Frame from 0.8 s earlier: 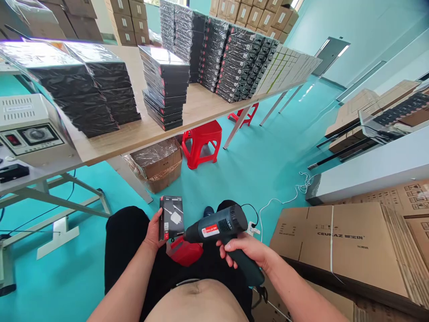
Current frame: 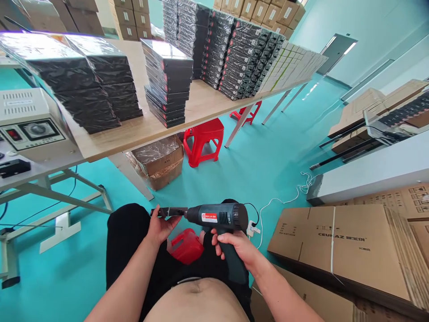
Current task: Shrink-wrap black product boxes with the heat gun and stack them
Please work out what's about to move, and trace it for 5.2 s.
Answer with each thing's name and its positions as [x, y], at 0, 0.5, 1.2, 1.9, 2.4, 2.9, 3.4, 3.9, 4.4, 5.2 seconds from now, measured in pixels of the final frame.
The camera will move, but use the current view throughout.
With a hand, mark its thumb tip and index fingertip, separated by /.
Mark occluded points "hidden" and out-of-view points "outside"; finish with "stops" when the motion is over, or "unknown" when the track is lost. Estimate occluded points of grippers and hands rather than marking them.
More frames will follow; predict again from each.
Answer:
dark blue heat gun: [224, 220] [225, 221] [208, 223] [211, 221] [218, 215] [231, 214] [229, 214] [239, 226] [229, 231] [233, 220]
black product box: [172, 212] [174, 214] [166, 214] [167, 215] [170, 211] [171, 212] [171, 213] [172, 214] [170, 214] [180, 228]
left hand: [162, 207]/[168, 210] [163, 207]/[168, 212] [165, 207]/[168, 210] [165, 208]/[167, 211] [163, 207]/[168, 210] [160, 207]/[165, 211] [161, 208]/[165, 211] [166, 218]/[168, 210] [165, 218]/[166, 211] [176, 221]/[177, 219]
right hand: [222, 236]/[216, 232] [218, 237]/[213, 234] [208, 243]/[201, 238] [207, 240]/[200, 235] [217, 231]/[210, 227] [225, 226]/[219, 224] [224, 227]/[217, 224] [237, 243]/[229, 239] [230, 249]/[222, 244] [231, 235]/[222, 231]

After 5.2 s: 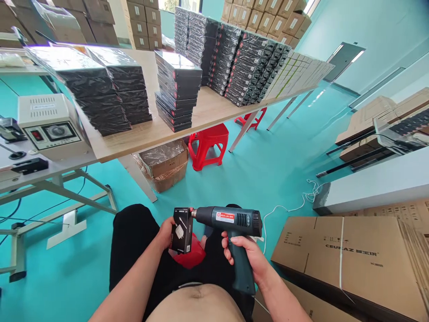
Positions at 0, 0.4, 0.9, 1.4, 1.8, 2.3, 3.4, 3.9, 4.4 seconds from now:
dark blue heat gun: [235, 224] [236, 220] [229, 220] [230, 244] [237, 235] [238, 221] [216, 206] [227, 212] [222, 199]
black product box: [182, 230] [181, 229] [179, 228] [173, 223] [169, 220] [176, 224] [177, 226] [174, 221] hidden
right hand: [232, 239]/[224, 234] [234, 233]/[226, 230] [227, 238]/[219, 236] [233, 265]/[223, 260] [238, 255]/[227, 251] [237, 230]/[229, 227] [213, 230]/[207, 226] [221, 225]/[216, 223] [217, 213]/[211, 211]

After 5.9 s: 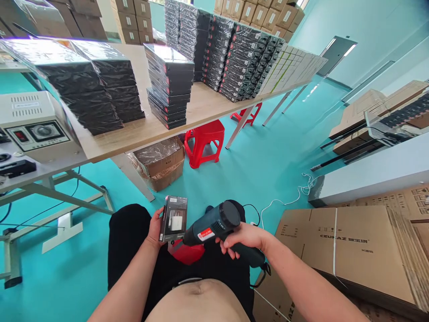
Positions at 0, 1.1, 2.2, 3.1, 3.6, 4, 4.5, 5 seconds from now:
dark blue heat gun: [219, 227] [223, 216] [233, 226] [226, 233] [229, 214] [226, 212] [231, 233] [229, 230]
black product box: [174, 219] [172, 214] [168, 213] [170, 216] [178, 228] [175, 223] [171, 218] [171, 217]
left hand: [165, 210]/[175, 207] [161, 207]/[168, 211] [164, 216]/[165, 210] [166, 217]/[169, 212] [173, 222]/[175, 220] unknown
right hand: [225, 245]/[216, 243] [218, 232]/[213, 229] [232, 244]/[224, 240] [229, 252]/[219, 247] [228, 229]/[219, 225] [223, 228]/[216, 225] [232, 255]/[223, 251] [230, 248]/[222, 244]

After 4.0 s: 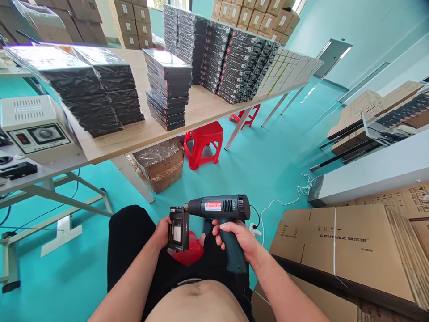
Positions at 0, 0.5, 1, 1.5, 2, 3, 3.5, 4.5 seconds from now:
dark blue heat gun: [225, 211] [230, 232] [228, 229] [234, 220] [231, 220] [225, 214] [235, 230] [241, 215]
black product box: [175, 223] [171, 218] [172, 217] [182, 218] [180, 216] [175, 216] [172, 216] [186, 217]
right hand: [223, 227]/[215, 224] [232, 254]/[223, 250] [229, 247]/[222, 243] [232, 236]/[226, 233] [231, 234]/[224, 231] [225, 234]/[216, 230] [237, 251]/[228, 246] [241, 228]/[233, 226]

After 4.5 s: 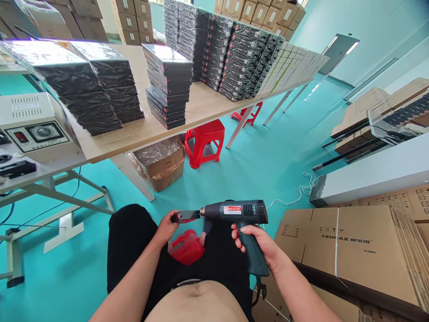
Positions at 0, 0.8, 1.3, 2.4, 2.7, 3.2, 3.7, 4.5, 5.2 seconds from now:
dark blue heat gun: [242, 216] [230, 220] [230, 218] [229, 213] [224, 225] [228, 211] [223, 234] [217, 212] [233, 218]
black product box: [186, 216] [183, 218] [185, 215] [185, 214] [183, 215] [179, 218] [171, 216] [173, 210] [181, 210]
left hand: [179, 222]/[183, 214] [177, 224]/[184, 214] [177, 223]/[182, 213] [177, 221]/[180, 213] [178, 220]/[181, 214] [173, 224]/[175, 214] [165, 217]/[167, 211] [169, 213]/[171, 211] [179, 214]/[175, 208]
right hand: [242, 229]/[234, 227] [226, 239]/[218, 235] [230, 235]/[224, 231] [225, 229]/[221, 227] [225, 244]/[218, 238] [227, 227]/[219, 224] [225, 255]/[217, 250] [212, 230]/[207, 227] [231, 230]/[225, 228]

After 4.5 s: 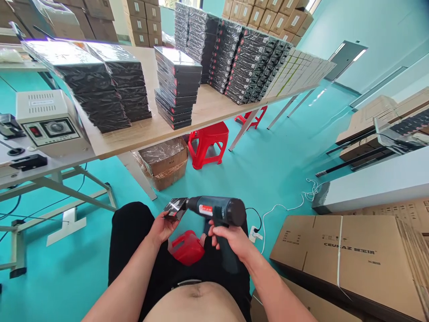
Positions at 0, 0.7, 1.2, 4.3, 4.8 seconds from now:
dark blue heat gun: [220, 214] [236, 220] [216, 236] hidden [250, 218]
black product box: [175, 209] [184, 211] [174, 213] [143, 174] [187, 214]
left hand: [172, 213]/[174, 211] [181, 214]/[178, 207] [169, 213]/[173, 208] [143, 174]/[146, 171] [188, 222]/[187, 213]
right hand: [215, 231]/[209, 228] [234, 233]/[227, 230] [225, 258]/[214, 254] unknown

